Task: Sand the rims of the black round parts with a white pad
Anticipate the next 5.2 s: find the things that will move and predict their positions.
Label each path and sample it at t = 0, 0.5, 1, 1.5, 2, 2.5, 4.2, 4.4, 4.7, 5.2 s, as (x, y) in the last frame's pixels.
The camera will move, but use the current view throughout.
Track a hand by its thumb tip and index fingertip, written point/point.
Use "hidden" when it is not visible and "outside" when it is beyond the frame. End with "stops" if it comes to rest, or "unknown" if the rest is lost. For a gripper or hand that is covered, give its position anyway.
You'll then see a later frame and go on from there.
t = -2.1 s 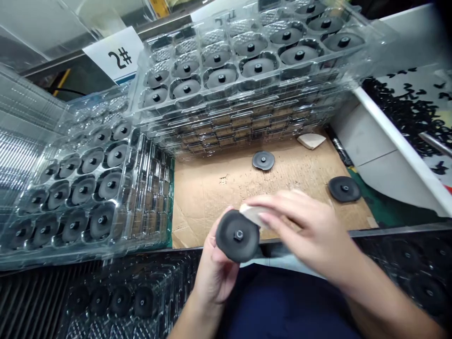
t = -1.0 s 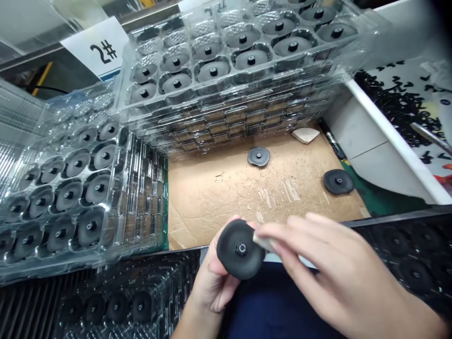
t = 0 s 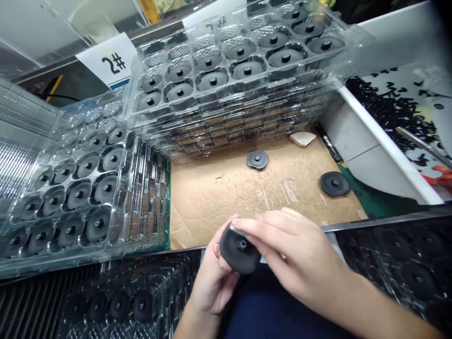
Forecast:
black round disc with center stud: (240, 248) (240, 237) (241, 236) (239, 243) (238, 250) hidden hidden (239, 246) (239, 241) (230, 233)
white triangular sanding pad: (234, 227) (266, 258) (241, 244) (243, 211) (273, 208) (213, 212) (214, 255) (256, 200) (259, 216) (222, 241)
left hand: (234, 264)/(236, 224) (245, 253)/(228, 212) (250, 251)/(238, 218) unknown
right hand: (262, 239)/(238, 234) (276, 252)/(257, 244) (241, 241)/(221, 238) (262, 224)/(238, 219) (273, 210)/(262, 202) (241, 233)/(220, 221) (232, 258)/(208, 261) (258, 201)/(247, 194) (263, 216)/(253, 212) (250, 246)/(220, 247)

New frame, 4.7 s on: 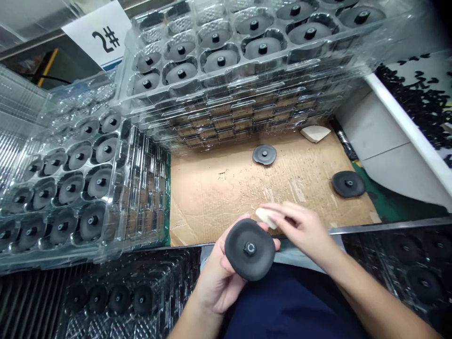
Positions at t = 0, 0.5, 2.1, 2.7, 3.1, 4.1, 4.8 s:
black round disc with center stud: (249, 250) (239, 239) (242, 243) (250, 250) (256, 255) hidden (259, 260)
white triangular sanding pad: (267, 218) (232, 253) (250, 275) (243, 261) (260, 206) (245, 263) (298, 237)
left hand: (245, 260)/(248, 221) (240, 247)/(238, 213) (255, 257)/(239, 216) unknown
right hand: (271, 218)/(260, 213) (265, 261)/(229, 260) (249, 265)/(226, 263) (270, 267)/(239, 269) (270, 206)/(252, 202) (268, 272)/(237, 265) (298, 231)/(285, 220)

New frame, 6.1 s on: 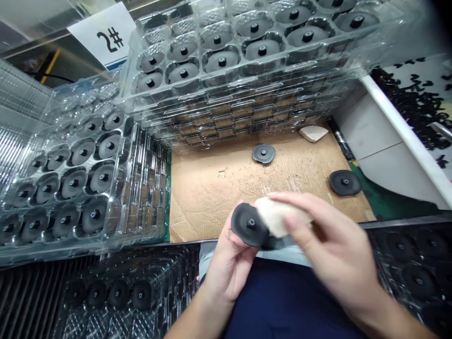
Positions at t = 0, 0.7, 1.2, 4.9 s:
black round disc with center stud: (250, 225) (256, 243) (248, 259) hidden
white triangular sanding pad: (278, 215) (262, 223) (234, 219) (240, 199)
left hand: (238, 231)/(244, 204) (242, 259)/(248, 215) (222, 269)/(249, 226) (207, 205)/(213, 197)
right hand: (282, 219)/(266, 204) (278, 241)/(251, 230) (243, 216)/(224, 217) outside

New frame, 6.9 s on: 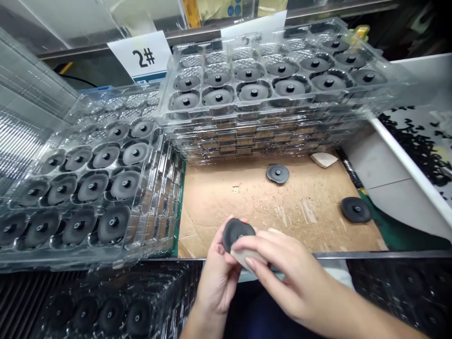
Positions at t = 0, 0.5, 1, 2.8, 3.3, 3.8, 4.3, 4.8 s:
white triangular sanding pad: (246, 258) (260, 234) (266, 236) (266, 264) (276, 239) (267, 238) (287, 244) (286, 244)
black round disc with center stud: (238, 237) (261, 259) (282, 268) (265, 253) (280, 265) (277, 268) (274, 270) (275, 272)
left hand: (242, 246)/(236, 218) (254, 272)/(255, 231) (275, 279)/(275, 236) (274, 272)/(260, 230) (288, 277)/(271, 233) unknown
right hand: (241, 246)/(224, 243) (288, 263)/(260, 257) (287, 239)/(264, 237) (273, 264)/(254, 265) (316, 263)/(286, 258) (298, 245)/(273, 247) (292, 241)/(280, 233) (293, 241)/(281, 231)

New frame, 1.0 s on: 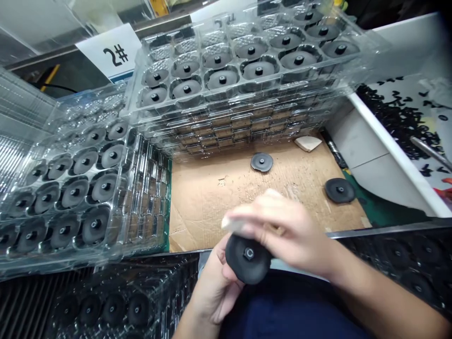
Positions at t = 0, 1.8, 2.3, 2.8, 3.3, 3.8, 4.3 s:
white triangular sanding pad: (237, 226) (238, 253) (247, 229) (240, 228) (271, 231) stops
black round disc with center stud: (248, 255) (236, 243) (248, 253) (243, 255) stops
left hand: (235, 267)/(248, 226) (239, 260)/(236, 221) (252, 263)/(244, 223) unknown
right hand: (248, 228)/(230, 227) (236, 252)/(218, 255) (270, 248)/(247, 246) (257, 233)/(235, 236) (270, 229)/(261, 222) stops

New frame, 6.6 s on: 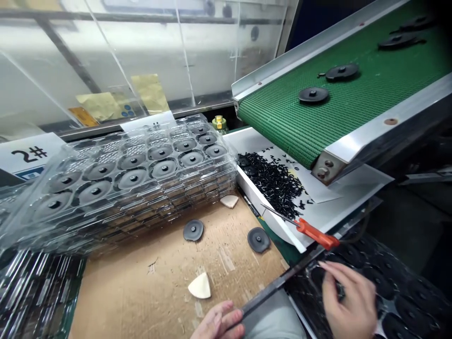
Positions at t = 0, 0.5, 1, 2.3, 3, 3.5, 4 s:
white triangular sanding pad: (200, 286) (200, 286) (200, 286) (200, 286) (199, 291) (189, 309) outside
black round disc with center stud: hidden (243, 161) (245, 149) outside outside outside hidden
right hand: (329, 275)/(324, 267) (237, 163)/(241, 158) (234, 149)/(237, 146) outside/(147, 332) (194, 299)/(195, 279) (185, 316)/(183, 310) outside

